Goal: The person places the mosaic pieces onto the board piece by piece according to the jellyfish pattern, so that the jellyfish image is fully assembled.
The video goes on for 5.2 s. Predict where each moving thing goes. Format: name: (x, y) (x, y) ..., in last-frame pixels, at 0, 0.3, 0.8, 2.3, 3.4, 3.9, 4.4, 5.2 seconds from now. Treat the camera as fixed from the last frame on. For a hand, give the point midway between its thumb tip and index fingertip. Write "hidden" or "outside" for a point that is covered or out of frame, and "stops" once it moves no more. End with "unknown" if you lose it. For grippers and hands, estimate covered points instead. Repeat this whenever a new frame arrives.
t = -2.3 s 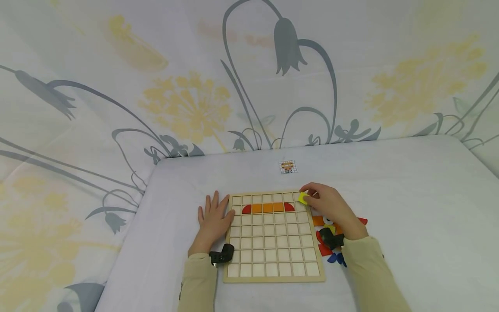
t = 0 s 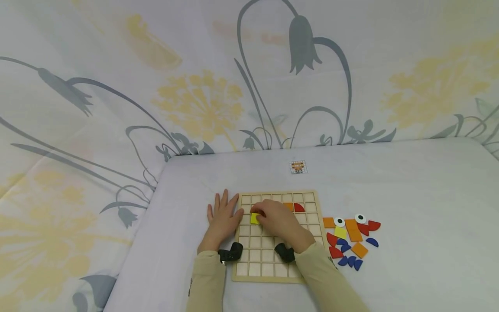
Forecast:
round white eye piece: (339, 222) (339, 222) (339, 222) hidden (339, 220) (339, 218) (336, 212) (311, 213)
right hand: (255, 214) (255, 213) (256, 215) (310, 210) (337, 217) (338, 220) (333, 213) (311, 212)

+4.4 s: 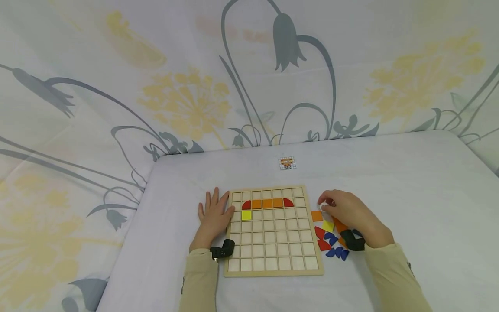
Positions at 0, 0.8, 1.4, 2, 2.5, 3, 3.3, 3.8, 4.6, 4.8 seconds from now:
round white eye piece: (324, 205) (299, 207) (283, 214) (266, 216) (259, 213) stops
right hand: (321, 207) (299, 207) (283, 212) (266, 212) (259, 212) stops

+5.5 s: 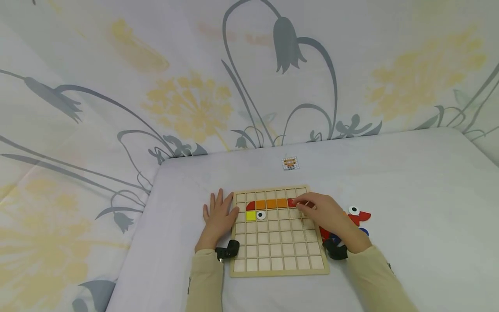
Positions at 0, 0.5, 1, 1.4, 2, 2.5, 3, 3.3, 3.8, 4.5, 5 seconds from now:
round white eye piece: (354, 210) (354, 210) (354, 210) (354, 210) (352, 207) (351, 206) (349, 205) (349, 204) (340, 203) (316, 204) (296, 210)
right hand: (296, 205) (320, 198) (345, 199) (354, 205) (349, 209) (348, 210) (345, 204) (348, 208) (338, 202) (314, 205) (295, 208)

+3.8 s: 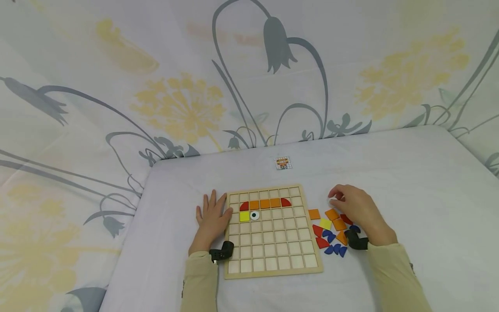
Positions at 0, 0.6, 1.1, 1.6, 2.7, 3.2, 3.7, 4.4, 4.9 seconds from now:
round white eye piece: (332, 201) (309, 203) (290, 209) (278, 210) stops
right hand: (331, 200) (307, 204) (288, 208) (279, 208) (276, 210) (276, 206) (284, 193) (308, 197) (324, 199)

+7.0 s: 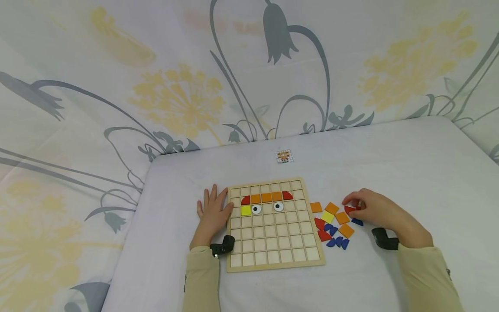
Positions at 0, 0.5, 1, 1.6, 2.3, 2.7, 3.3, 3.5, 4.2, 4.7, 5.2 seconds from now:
yellow square tile: (327, 217) (327, 217) (326, 217) (326, 218) (319, 210) (315, 205) (300, 204) (297, 204) (289, 206) stops
right hand: (346, 210) (333, 210) (328, 215) (326, 217) (322, 211) (318, 207) (303, 205) (299, 206) (292, 207) (292, 206) (293, 201)

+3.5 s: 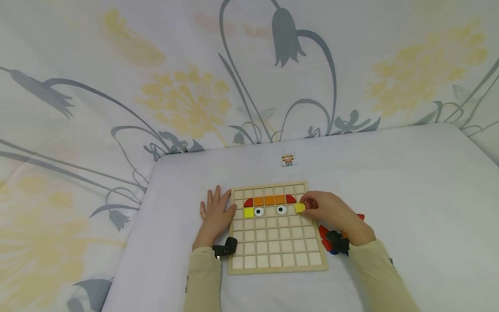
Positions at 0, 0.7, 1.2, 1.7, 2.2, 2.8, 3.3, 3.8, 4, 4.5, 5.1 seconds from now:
red quarter-circle tile: (323, 231) (323, 231) (323, 231) (323, 231) (323, 231) (323, 231) (323, 230) (323, 229) (321, 228) (288, 224) (250, 223)
right hand: (303, 209) (295, 210) (296, 210) (297, 204) (307, 199) (317, 215) (323, 231) (322, 230) (319, 228) (286, 224) (251, 220)

